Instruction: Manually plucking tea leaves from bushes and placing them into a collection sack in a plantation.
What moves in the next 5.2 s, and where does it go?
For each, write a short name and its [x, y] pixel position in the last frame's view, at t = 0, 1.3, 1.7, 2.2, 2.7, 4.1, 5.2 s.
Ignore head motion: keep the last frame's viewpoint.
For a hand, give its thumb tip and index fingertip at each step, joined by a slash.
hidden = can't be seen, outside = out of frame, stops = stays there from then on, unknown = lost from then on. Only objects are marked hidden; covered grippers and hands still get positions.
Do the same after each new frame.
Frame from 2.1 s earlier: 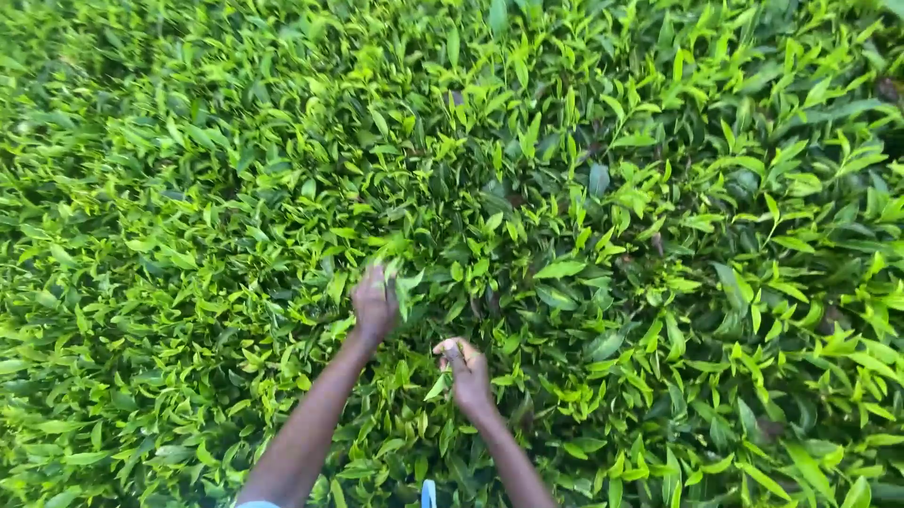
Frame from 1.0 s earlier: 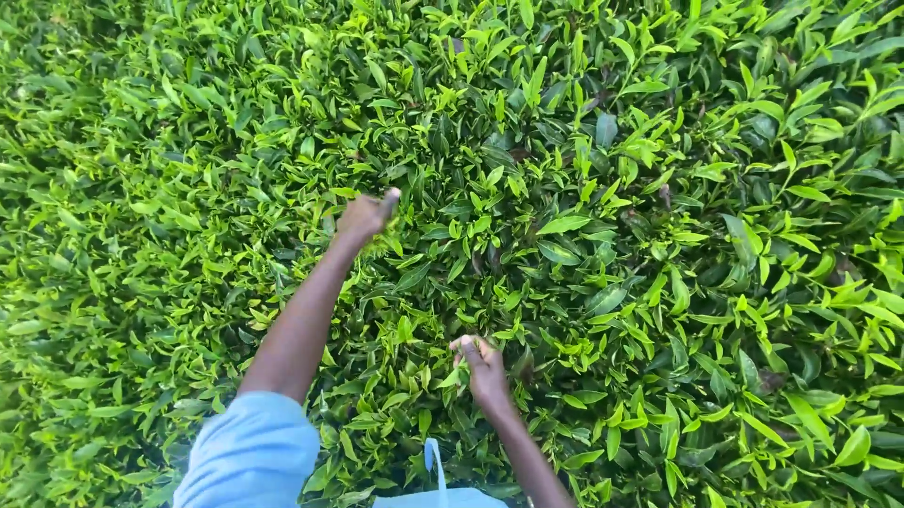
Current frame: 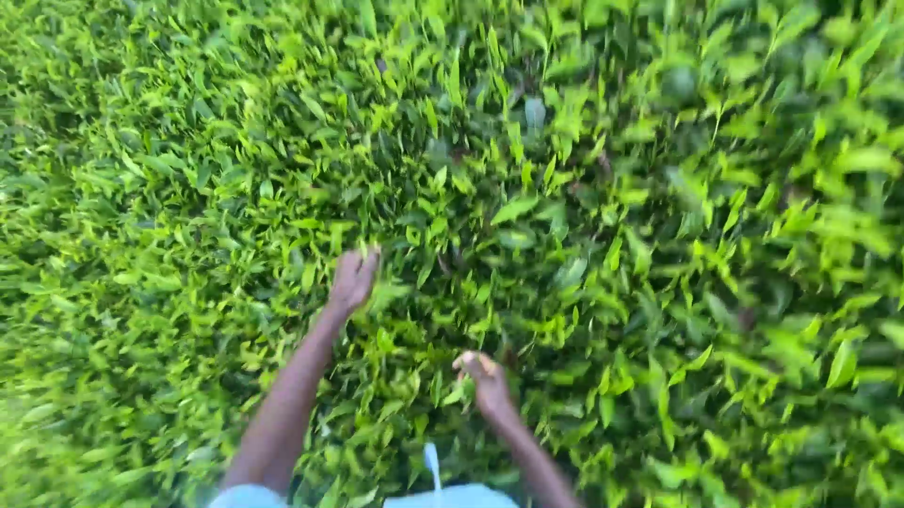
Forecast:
large bunch of tea leaves: [377, 282] [385, 289] [406, 336] [346, 295] [336, 296] [393, 381] [386, 394]
small bunch of tea leaves: [459, 389] [467, 419] [473, 433] [483, 444] [489, 451] outside [447, 417]
left hand: [372, 244]/[372, 273] [391, 246]/[393, 275] [407, 312]/[413, 323] [340, 278]/[342, 287] [346, 274]/[339, 288] [398, 351]/[409, 326] [400, 365]/[389, 374]
right hand: [468, 353]/[454, 370] [478, 388]/[465, 398] [482, 398]/[468, 409] [494, 407]/[479, 417] [501, 414]/[488, 424] [482, 483]/[472, 457] [446, 402]/[439, 406]

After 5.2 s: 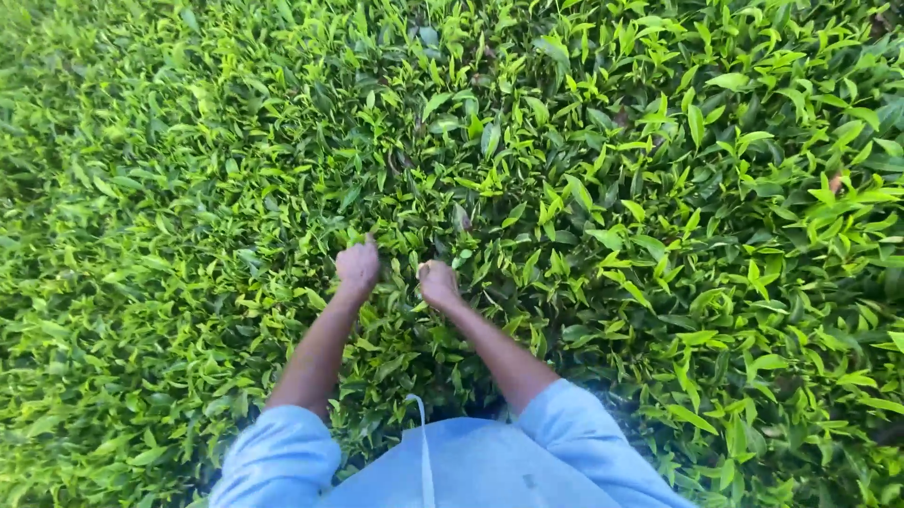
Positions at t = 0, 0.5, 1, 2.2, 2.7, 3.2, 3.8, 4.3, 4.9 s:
large bunch of tea leaves: [370, 278] [359, 327] [369, 269] [527, 320] [576, 320] [593, 306] [563, 280] [584, 236] [628, 224]
small bunch of tea leaves: [428, 286] [429, 284] [510, 349] [666, 434] [719, 465] [707, 447] [651, 401] [625, 397] [606, 417]
left hand: [374, 242]/[369, 266] [352, 298]/[362, 314] [377, 237]/[372, 237] [530, 288]/[530, 300] [587, 281]/[584, 284] [601, 267]/[596, 276] [587, 269]/[583, 277] [615, 240]/[598, 230] [676, 236]/[642, 212]
right hand: [422, 270]/[419, 282] [424, 264]/[428, 273] [481, 302]/[481, 320] [638, 379]/[620, 376] [699, 400]/[677, 391] [705, 382]/[685, 369] [674, 352]/[663, 340] [655, 356]/[645, 342] [639, 383]/[631, 368]

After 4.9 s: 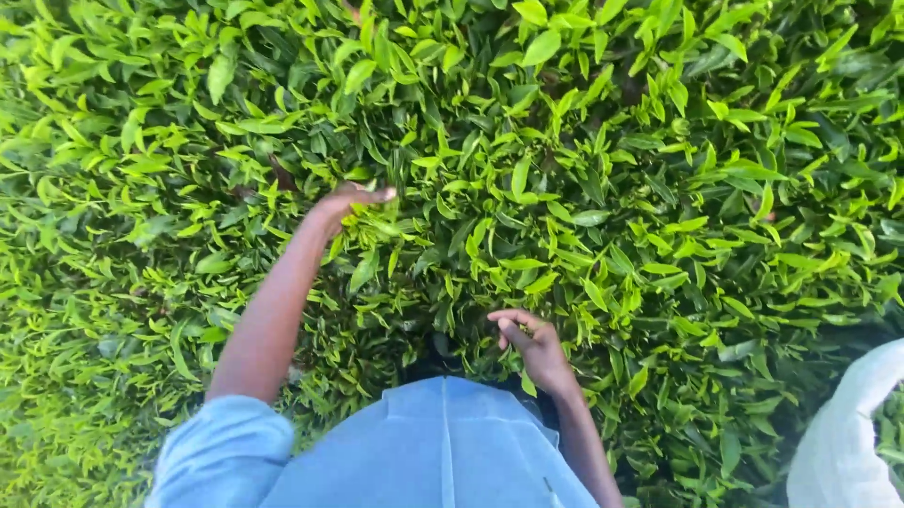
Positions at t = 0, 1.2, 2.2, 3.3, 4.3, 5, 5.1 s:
large bunch of tea leaves: [364, 226] [465, 313] [447, 279] [472, 318] [519, 271] [482, 252] [487, 254]
small bunch of tea leaves: [523, 374] [551, 366] [504, 379] [549, 329] [595, 323] [622, 284] [617, 264]
left hand: [386, 194]/[360, 193] [513, 266]/[490, 281] [486, 275]/[481, 272] [513, 305]/[489, 305] [565, 251]/[532, 250] [512, 201]/[512, 228] [525, 209]/[529, 226]
right hand: [506, 322]/[492, 316] [532, 304]/[522, 293] [524, 331]/[517, 319] [561, 298]/[549, 313] [635, 288]/[633, 269] [687, 250]/[671, 241] [655, 235]/[663, 209]

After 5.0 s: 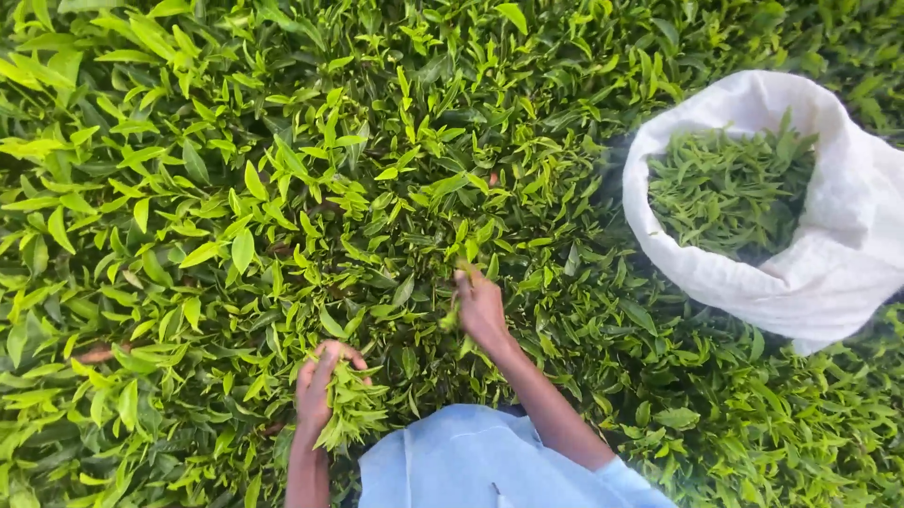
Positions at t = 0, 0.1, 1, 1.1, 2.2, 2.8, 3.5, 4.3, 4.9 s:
large bunch of tea leaves: [352, 404] [358, 397] [394, 324] [422, 298] [400, 314] [396, 222] [402, 191] [421, 140] [416, 133]
small bunch of tea leaves: [456, 319] [444, 306] [473, 268] [466, 268] [472, 199] [450, 198] [423, 149] [473, 166] [509, 173]
left hand: [334, 350]/[355, 363] [350, 343]/[367, 346] [368, 245]/[386, 282] [407, 238]/[413, 264] [377, 267]/[385, 272] [398, 187]/[392, 198] [385, 145]/[384, 155] [396, 89]/[405, 101] [409, 71]/[410, 92]
right hand: [459, 268]/[457, 258] [443, 268]/[432, 246] [452, 241]/[451, 257] [456, 251]/[456, 265] [472, 162]/[461, 181] [452, 159]/[450, 170] [418, 127]/[411, 136] [473, 149]/[465, 160] [519, 139]/[507, 132]

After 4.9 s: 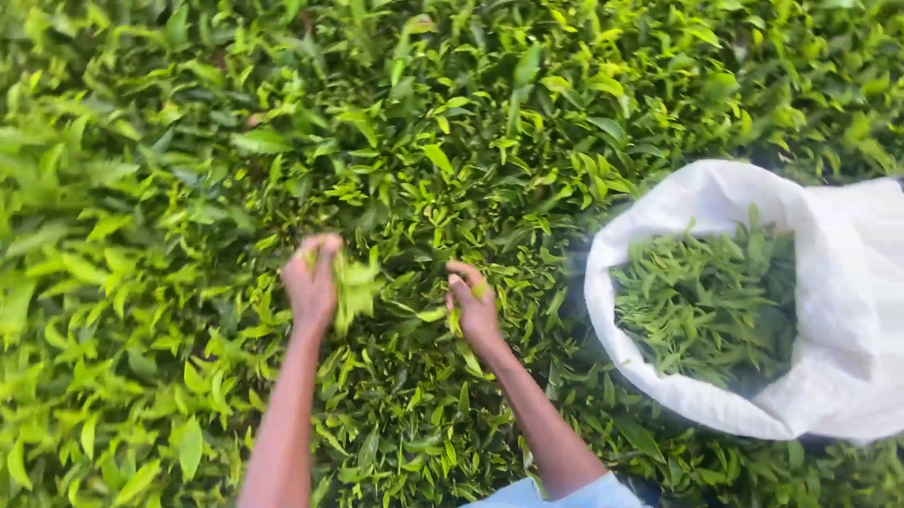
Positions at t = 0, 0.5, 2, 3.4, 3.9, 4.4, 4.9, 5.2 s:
large bunch of tea leaves: [353, 289] [393, 320] [401, 354] [401, 470] [372, 449] [388, 435] outside [303, 498]
small bunch of tea leaves: [455, 313] [468, 338] [522, 357] [533, 342] [513, 359] [410, 376] [329, 370] [368, 431]
left hand: [333, 235]/[342, 248] [396, 274]/[394, 255] [389, 295]/[393, 315] [383, 415]/[405, 414] [335, 405]/[342, 395] [354, 388]/[367, 386] [238, 497]/[261, 488] [262, 444]/[286, 459]
right hand: [458, 277]/[447, 269] [458, 284]/[458, 308] [534, 335]/[540, 314] [543, 301]/[534, 316] [514, 295]/[510, 328] [387, 341]/[368, 332] [319, 378]/[318, 379] [371, 347]/[350, 410]

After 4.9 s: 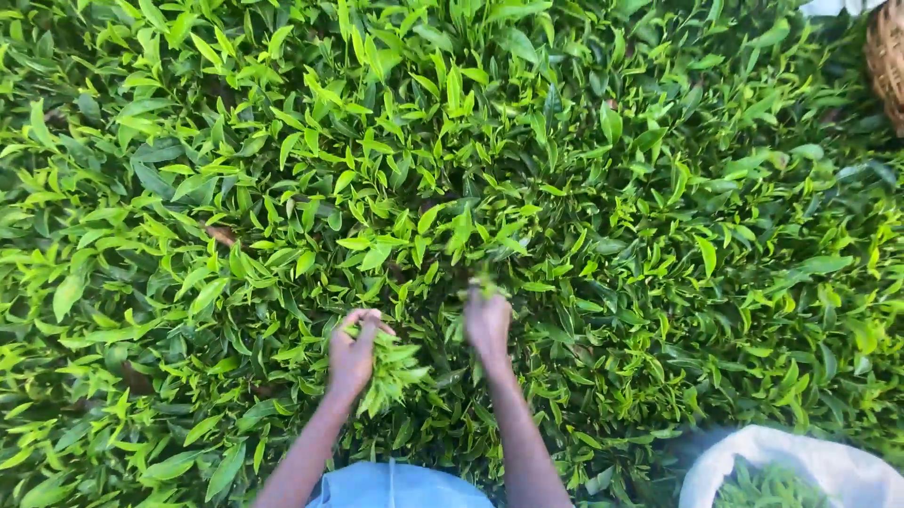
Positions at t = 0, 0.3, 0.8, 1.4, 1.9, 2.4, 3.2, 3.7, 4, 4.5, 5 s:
large bunch of tea leaves: [391, 371] [381, 357] [376, 347] [336, 317] [343, 288] [364, 296] [344, 271] [346, 300] [332, 312] [358, 286] [401, 271]
small bunch of tea leaves: [482, 299] [510, 375] [438, 333] [415, 263] [407, 256] [417, 299] [416, 306] [427, 288] [448, 265] [417, 273] [482, 242]
left hand: [377, 316]/[390, 326] [400, 296]/[386, 319] [370, 300]/[379, 313] [335, 262]/[347, 262] [336, 245]/[346, 247] [363, 243]/[369, 254] [362, 243]/[378, 244] [366, 254]/[361, 274] [363, 267]/[335, 289] [360, 227]/[369, 249] [415, 222]/[416, 225]
right hand: [473, 298]/[466, 296] [573, 328]/[511, 348] [448, 283]/[448, 299] [400, 241]/[406, 252] [391, 248]/[392, 255] [451, 252]/[409, 278] [438, 271]/[430, 289] [482, 247]/[440, 258] [458, 253]/[442, 267] [438, 234]/[420, 236] [470, 223]/[462, 226]

